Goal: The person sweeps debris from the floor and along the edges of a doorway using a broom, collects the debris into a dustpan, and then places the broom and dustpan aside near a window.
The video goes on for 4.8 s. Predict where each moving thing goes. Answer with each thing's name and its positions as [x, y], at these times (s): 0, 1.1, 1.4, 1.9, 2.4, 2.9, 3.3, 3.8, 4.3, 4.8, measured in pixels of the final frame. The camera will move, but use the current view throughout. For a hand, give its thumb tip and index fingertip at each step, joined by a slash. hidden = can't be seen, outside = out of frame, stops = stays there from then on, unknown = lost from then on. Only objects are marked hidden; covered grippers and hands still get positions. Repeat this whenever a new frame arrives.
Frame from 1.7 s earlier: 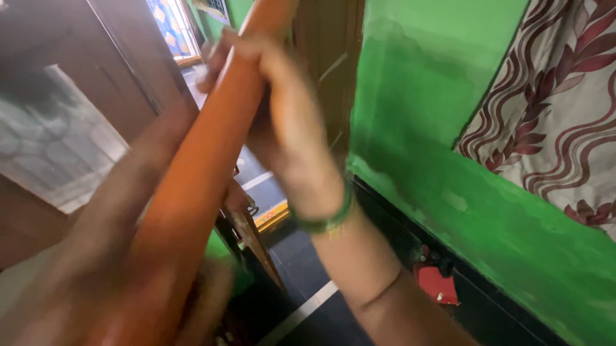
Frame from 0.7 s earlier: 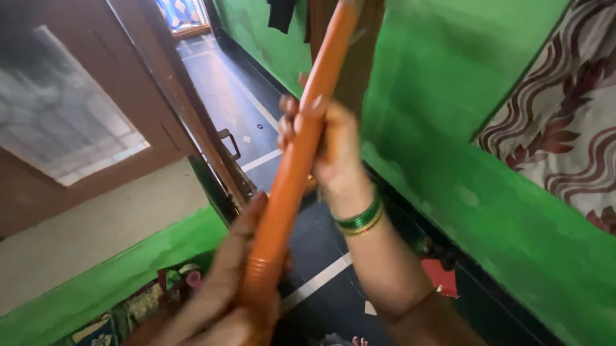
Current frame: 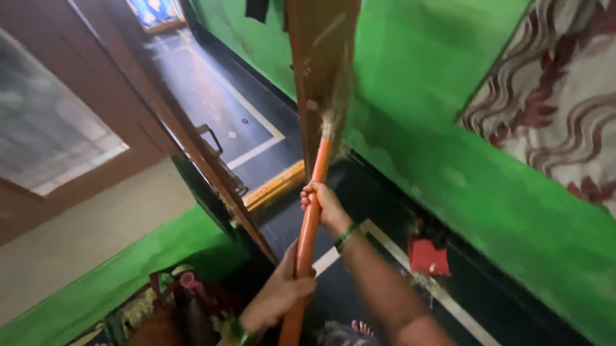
grass broom with orange handle: [322, 159] [350, 262] [357, 257] [316, 259] [372, 215] [355, 212] [374, 172] [371, 165] [359, 141] [429, 192]
left hand: [315, 291]/[304, 243] [371, 279]/[377, 285] [390, 305]/[396, 314] [396, 281]/[400, 289] [394, 244]/[388, 245] [372, 206]/[366, 201] [350, 175]/[344, 176] [354, 159]/[348, 163] [355, 157]/[356, 162] [367, 190]/[365, 197]
right hand: [306, 187]/[306, 190] [347, 267]/[345, 269] [361, 287]/[353, 279] [351, 293]/[336, 288] [397, 266]/[386, 253] [371, 232]/[361, 229] [365, 182]/[363, 179] [368, 162]/[366, 165] [360, 147]/[359, 147] [435, 203]/[430, 199]

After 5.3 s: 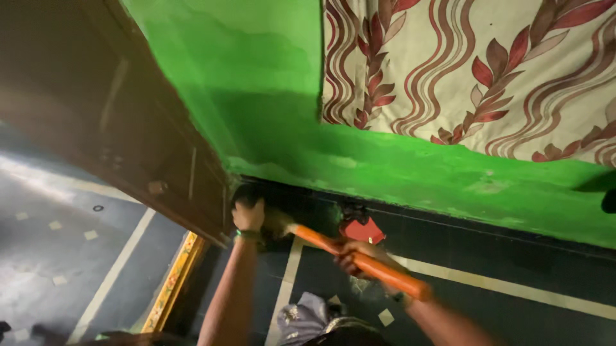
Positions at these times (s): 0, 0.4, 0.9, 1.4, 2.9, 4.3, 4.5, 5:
grass broom with orange handle: [296, 230] [248, 190] [259, 201] [315, 222] [319, 300] [331, 324] [322, 288] [375, 270]
brown wooden door panel with blue medallions: [106, 111] [66, 78] [59, 51] [106, 73] [220, 140] stops
left hand: [263, 200]/[242, 198] [145, 137]/[80, 129] [102, 125]/[59, 135] [132, 129]/[91, 138] [317, 294]/[307, 272] [360, 345]/[345, 327] outside outside
right hand: [340, 249]/[332, 243] [246, 161]/[239, 173] [269, 163]/[264, 171] [354, 214]/[348, 219] outside outside/[379, 342] [363, 332]/[357, 327] [395, 325]/[381, 308]

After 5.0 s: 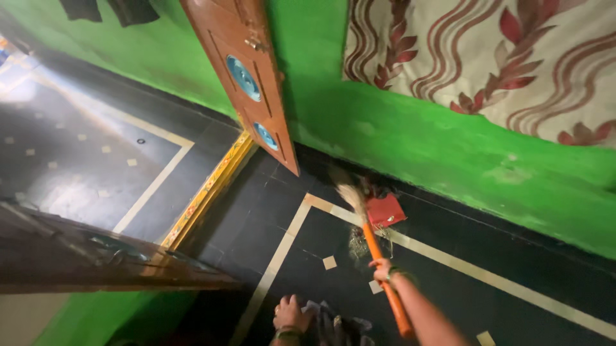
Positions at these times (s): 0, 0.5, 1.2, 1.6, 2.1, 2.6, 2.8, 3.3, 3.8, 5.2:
grass broom with orange handle: [367, 228] [361, 262] [419, 259] [417, 327] [449, 262] [467, 323] [488, 296] [433, 246] [390, 239] [364, 230]
left hand: [314, 310]/[297, 300] [340, 301]/[333, 283] [378, 327]/[360, 308] [407, 330]/[390, 315] [409, 327]/[391, 311] [409, 324]/[389, 307] [403, 325]/[385, 307] [429, 304]/[411, 290] [416, 273]/[403, 261] [372, 221]/[367, 221]
right hand: [374, 279]/[366, 263] outside/[404, 326] [485, 331]/[474, 318] outside [538, 334]/[523, 325] outside outside [548, 311]/[517, 301] [491, 272]/[466, 269] [394, 209]/[398, 189]

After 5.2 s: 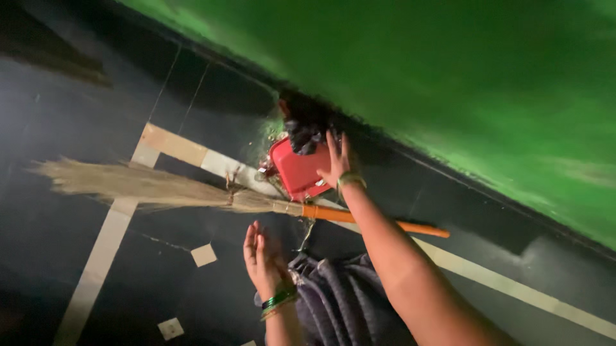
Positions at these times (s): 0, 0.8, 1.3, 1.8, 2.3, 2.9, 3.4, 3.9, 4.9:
grass broom with orange handle: [279, 207] [279, 207] [279, 207] [279, 207] [279, 207] [279, 207] [279, 207] [279, 207] [263, 207]
red plastic dustpan: [300, 169] [300, 169] [310, 164] [310, 165] [304, 172] [290, 154] [253, 160] [211, 188] [172, 236]
crumpled black plastic bag: [308, 133] [248, 234] [247, 228] [274, 241] [280, 228] [280, 219] [249, 232] [227, 229] [192, 258]
left hand: [260, 239]/[253, 227] [257, 228]/[248, 222] [249, 235]/[247, 226] [259, 239]/[255, 232] [262, 236]/[265, 230] [260, 220]/[263, 216] [226, 226]/[235, 219] [234, 247]/[242, 242] [217, 251]/[228, 245]
right hand: [319, 174]/[333, 132] [272, 201]/[266, 196] [284, 140]/[289, 117] [287, 140]/[289, 133] [286, 138]/[294, 139] [300, 143]/[304, 140] [262, 212]/[253, 205] [260, 258]/[260, 256] [288, 222]/[294, 205]

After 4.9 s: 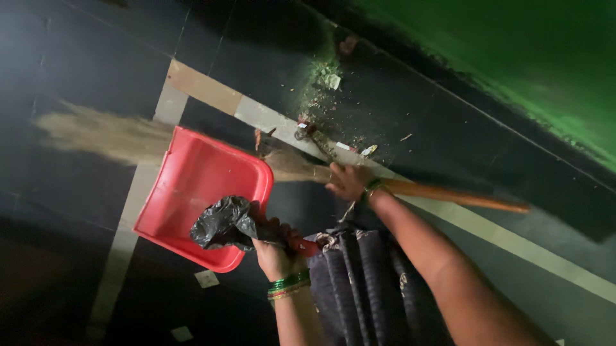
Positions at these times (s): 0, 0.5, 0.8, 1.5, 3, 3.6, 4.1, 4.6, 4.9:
grass broom with orange handle: [303, 169] [337, 139] [326, 154] [368, 167] [333, 206] [384, 134] [443, 110] [425, 122] [421, 144]
red plastic dustpan: [204, 197] [202, 213] [213, 237] [214, 252] [245, 228] [239, 227] [236, 234] [251, 222] [256, 220]
crumpled black plastic bag: [226, 223] [227, 234] [238, 260] [243, 278] [267, 258] [264, 254] [260, 259] [273, 250] [278, 249]
left hand: [255, 220]/[266, 214] [257, 229]/[274, 231] [266, 257]/[272, 250] [274, 281]/[283, 281] [291, 264]/[302, 261] [286, 258]/[299, 257] [286, 260]/[298, 259] [293, 252]/[306, 255] [299, 255]/[311, 255]
right hand: [330, 187]/[337, 168] [357, 163]/[371, 156] [355, 185]/[365, 163] [394, 186]/[402, 165] [352, 219]/[357, 201] [410, 162]/[417, 137] [466, 145]/[478, 114] [449, 156]/[459, 130] [442, 181]/[451, 157]

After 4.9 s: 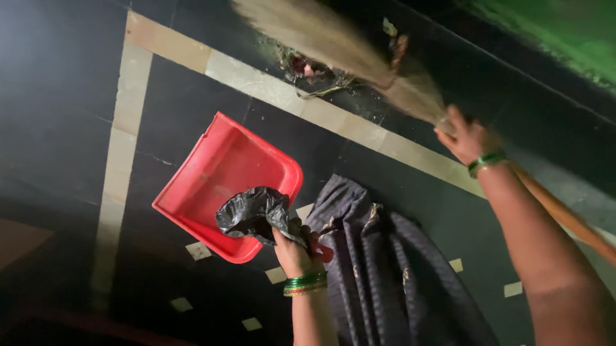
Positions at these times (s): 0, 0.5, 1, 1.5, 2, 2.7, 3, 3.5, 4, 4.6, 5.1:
grass broom with orange handle: [416, 96] [409, 144] [435, 162] [370, 179] [405, 126] [351, 45] [394, 83] [407, 31] [366, 91] [365, 84] [325, 115]
red plastic dustpan: [229, 185] [245, 184] [244, 193] [235, 207] [222, 211] [201, 214] [213, 207] [234, 206] [242, 129] [235, 133] [230, 146]
crumpled black plastic bag: [255, 214] [269, 215] [269, 225] [260, 235] [249, 236] [232, 236] [243, 232] [237, 236] [238, 159] [229, 162] [227, 171]
left hand: [277, 220]/[291, 220] [288, 223]/[304, 225] [287, 232]/[303, 234] [280, 240]/[300, 247] [270, 241]/[286, 244] [250, 239]/[273, 242] [260, 239]/[281, 245] [230, 251]/[231, 254] [231, 172]/[228, 178] [223, 172]/[218, 182] [221, 185]/[219, 199]
right hand: [439, 137]/[450, 109] [416, 178]/[429, 159] [438, 200]/[452, 186] [382, 216]/[394, 200] [421, 167]/[436, 140] [392, 82]/[384, 40] [438, 108]/[425, 74] [435, 81]/[439, 36] [395, 126]/[393, 93] [380, 109]/[387, 70] [357, 139]/[353, 107]

